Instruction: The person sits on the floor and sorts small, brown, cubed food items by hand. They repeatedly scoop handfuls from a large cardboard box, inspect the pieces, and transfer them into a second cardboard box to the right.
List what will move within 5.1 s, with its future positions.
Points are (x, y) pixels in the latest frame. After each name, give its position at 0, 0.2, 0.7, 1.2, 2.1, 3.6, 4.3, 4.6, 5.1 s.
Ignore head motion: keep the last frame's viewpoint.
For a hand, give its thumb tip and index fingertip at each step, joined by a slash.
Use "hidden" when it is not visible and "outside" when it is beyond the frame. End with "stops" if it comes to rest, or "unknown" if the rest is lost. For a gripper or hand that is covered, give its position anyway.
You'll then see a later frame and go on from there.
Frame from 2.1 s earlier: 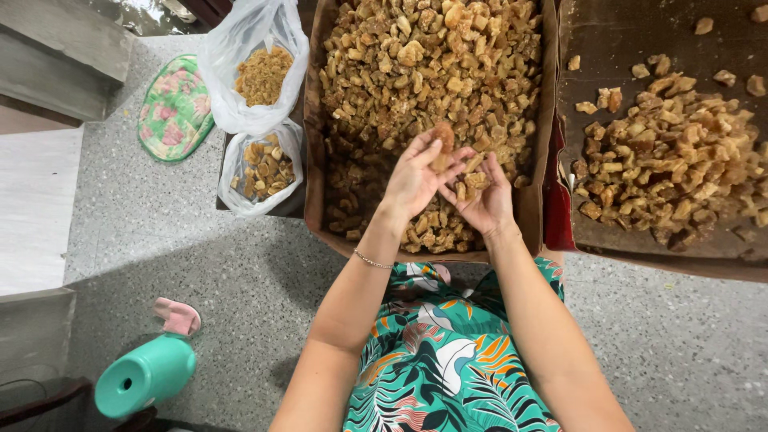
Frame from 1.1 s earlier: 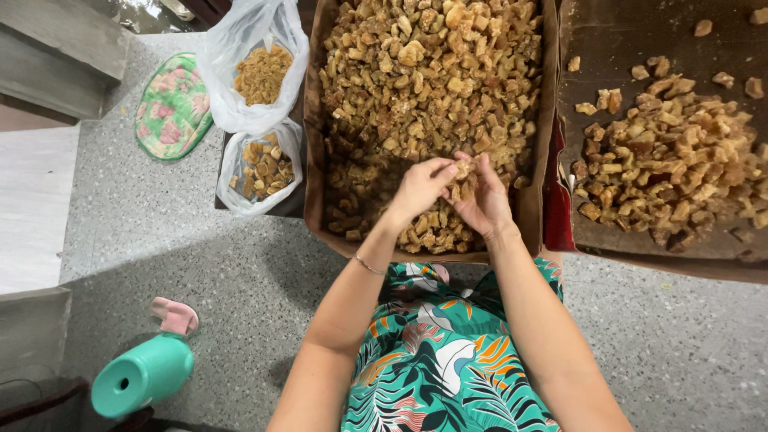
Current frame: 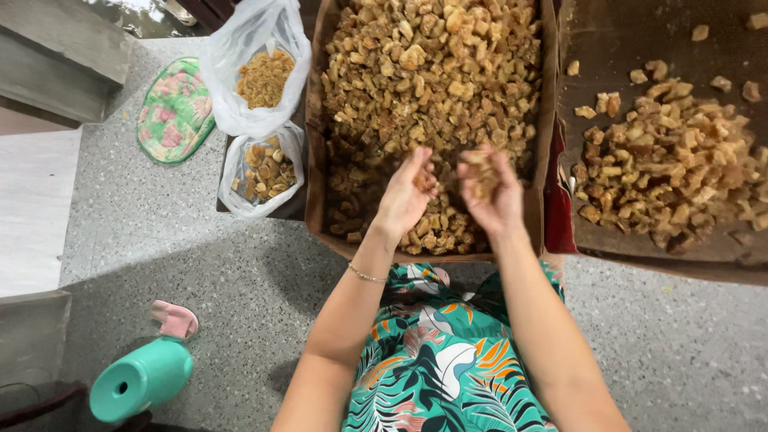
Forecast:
handful of brown food cubes: (481, 175) (593, 138) hidden hidden hidden hidden hidden hidden hidden
handful of brown food cubes: hidden hidden hidden hidden hidden (504, 179) (479, 183) (473, 187) (468, 190)
left hand: (420, 150)/(432, 154) (411, 155)/(431, 156) (443, 193)/(453, 137) (452, 177)/(442, 183) (447, 180)/(451, 188) (425, 190)/(428, 171) (430, 148)/(457, 149) (438, 159)/(452, 147) (446, 158)/(451, 152)
right hand: (505, 150)/(488, 152) (627, 111)/(612, 117) (461, 183)/(450, 199) (458, 176)/(449, 184) (465, 175)/(464, 200) (533, 152)/(509, 148) (496, 155)/(470, 155) (479, 162)/(463, 159) (465, 171)/(456, 169)

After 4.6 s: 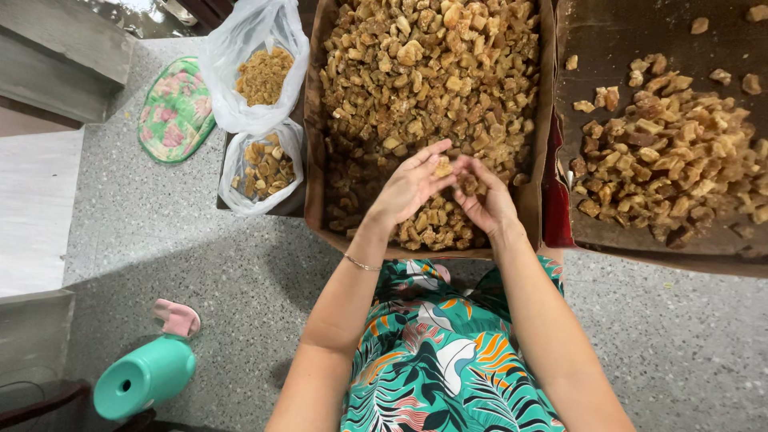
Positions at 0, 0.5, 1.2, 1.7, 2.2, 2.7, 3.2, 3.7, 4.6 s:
handful of brown food cubes: (472, 185) (466, 187) (494, 178) (513, 180) (481, 176) (472, 183) (468, 190) (472, 186) (465, 187)
left hand: (436, 157)/(450, 145) (444, 155)/(449, 150) (465, 128)/(474, 118) (460, 177)/(467, 149) (416, 189)/(416, 160) (423, 161)/(430, 152) (421, 156)/(435, 152) (431, 162)/(436, 159) (435, 154)/(438, 148)
right hand: (477, 160)/(461, 157) (464, 168)/(454, 166) (515, 156)/(499, 156) (540, 158)/(525, 151) (498, 147)/(478, 146) (492, 153)/(463, 151) (467, 166)/(460, 164) (481, 157)/(462, 160) (466, 162)/(458, 166)

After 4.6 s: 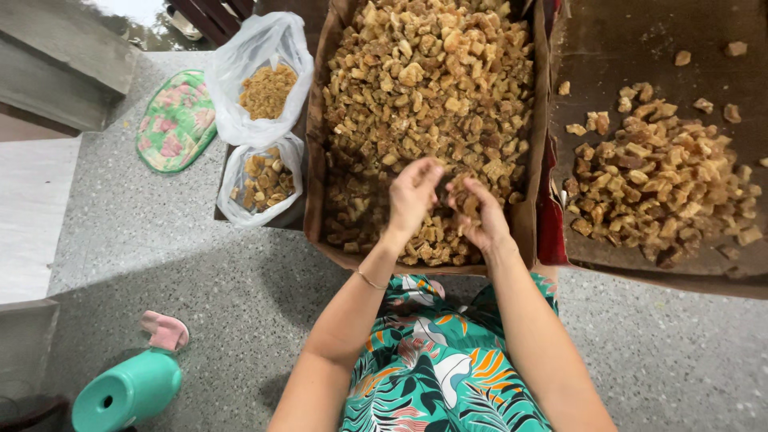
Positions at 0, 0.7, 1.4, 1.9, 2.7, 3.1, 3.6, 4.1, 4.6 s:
handful of brown food cubes: (466, 202) (474, 193) (471, 195) (476, 198) (476, 193) (581, 168) hidden hidden hidden
left hand: (438, 169)/(440, 164) (426, 175)/(433, 161) (428, 167)/(448, 165) (469, 187)/(475, 179) (442, 164)/(447, 142) (423, 251)/(409, 206) (419, 233)/(418, 220) (449, 179)/(455, 174) (453, 178)/(457, 162)
right hand: (468, 178)/(459, 181) (498, 172)/(476, 168) (496, 167)/(470, 165) (505, 170)/(468, 160) (504, 168)/(475, 161) (625, 142)/(598, 142) (583, 129)/(584, 138) (468, 181)/(454, 179) (476, 179)/(466, 173)

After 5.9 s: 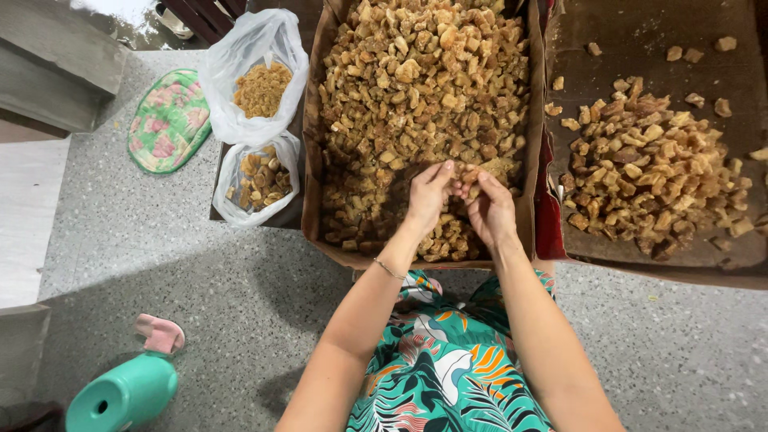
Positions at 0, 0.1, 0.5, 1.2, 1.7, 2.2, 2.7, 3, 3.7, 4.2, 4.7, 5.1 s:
handful of brown food cubes: (469, 181) (476, 182) (467, 185) (487, 190) (472, 187) (475, 192) (474, 192) (465, 192) (481, 191) (567, 163) hidden hidden
left hand: (450, 164)/(461, 167) (444, 163)/(457, 167) (452, 168)/(460, 168) (391, 164)/(389, 147) (412, 165)/(426, 154) (463, 175)/(471, 176) (453, 195)/(467, 159) (449, 180)/(455, 146) (467, 193)/(482, 172) (428, 171)/(430, 130) (427, 170)/(427, 156) (443, 179)/(445, 171)
right hand: (484, 173)/(469, 167) (492, 171)/(478, 162) (484, 169)/(461, 165) (516, 165)/(493, 159) (500, 163)/(475, 160) (498, 166)/(470, 161) (492, 168)/(479, 158) (473, 177)/(460, 172) (500, 170)/(481, 165) (592, 139)/(584, 139) (601, 130)/(605, 133) (483, 164)/(459, 167)

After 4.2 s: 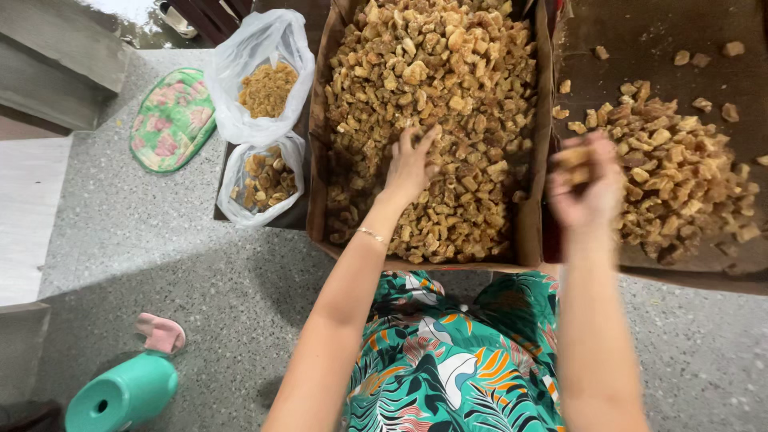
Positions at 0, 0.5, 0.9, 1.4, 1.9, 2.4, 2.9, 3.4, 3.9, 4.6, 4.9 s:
handful of brown food cubes: hidden hidden (458, 181) (466, 187) (481, 189) (488, 189) (486, 192) (485, 193) (488, 191) (496, 195) (489, 197)
pale brown food piece: hidden hidden hidden hidden hidden hidden (473, 186) (463, 176) (398, 174) hidden hidden
left hand: (433, 171)/(437, 130) (432, 170)/(433, 156) (449, 180)/(452, 172) (467, 199)/(481, 175) (456, 161)/(459, 151) (464, 190)/(470, 180) (466, 184)/(469, 175) (449, 182)/(453, 166) (394, 186)/(388, 171) (288, 146)/(305, 138) (454, 173)/(452, 149)
right hand: (601, 142)/(593, 142) (612, 134)/(615, 136) (490, 165)/(466, 168) (518, 168)/(476, 159) (508, 169)/(473, 159) (508, 174)/(482, 155) (506, 174)/(481, 156) (504, 173)/(480, 163) (509, 170)/(484, 167) (514, 171)/(488, 160) (512, 171)/(479, 160)

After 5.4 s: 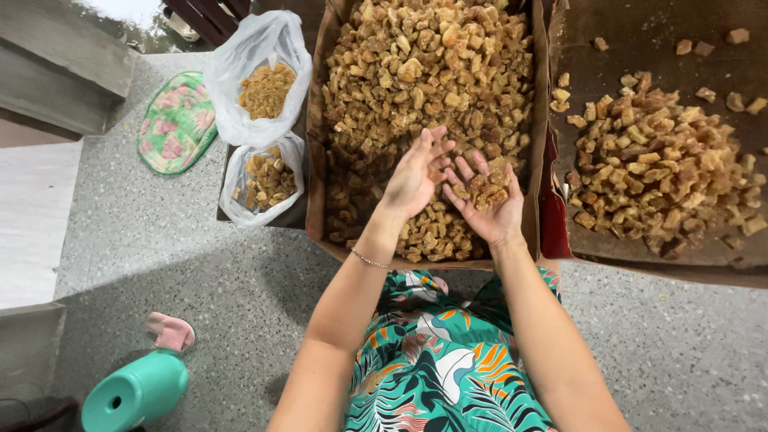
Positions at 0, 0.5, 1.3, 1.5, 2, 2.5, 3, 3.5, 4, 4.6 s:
handful of brown food cubes: hidden hidden hidden (461, 183) (451, 178) (457, 183) (471, 194) (509, 188) (496, 190) (466, 199)
left hand: (422, 135)/(445, 130) (434, 165)/(436, 155) (498, 200)/(500, 164) (464, 189)/(460, 173) (437, 181)/(443, 163) (441, 172)/(454, 173) (451, 157)/(467, 150) (460, 210)/(470, 179) (410, 170)/(426, 161) (445, 173)/(445, 167)
right hand: (510, 164)/(473, 153) (506, 166)/(482, 164) (625, 140)/(624, 144) (543, 143)/(535, 143) (466, 178)/(455, 170) (480, 177)/(467, 165) (493, 166)/(468, 168) (533, 163)/(515, 164) (516, 158)/(499, 158) (466, 175)/(455, 172)

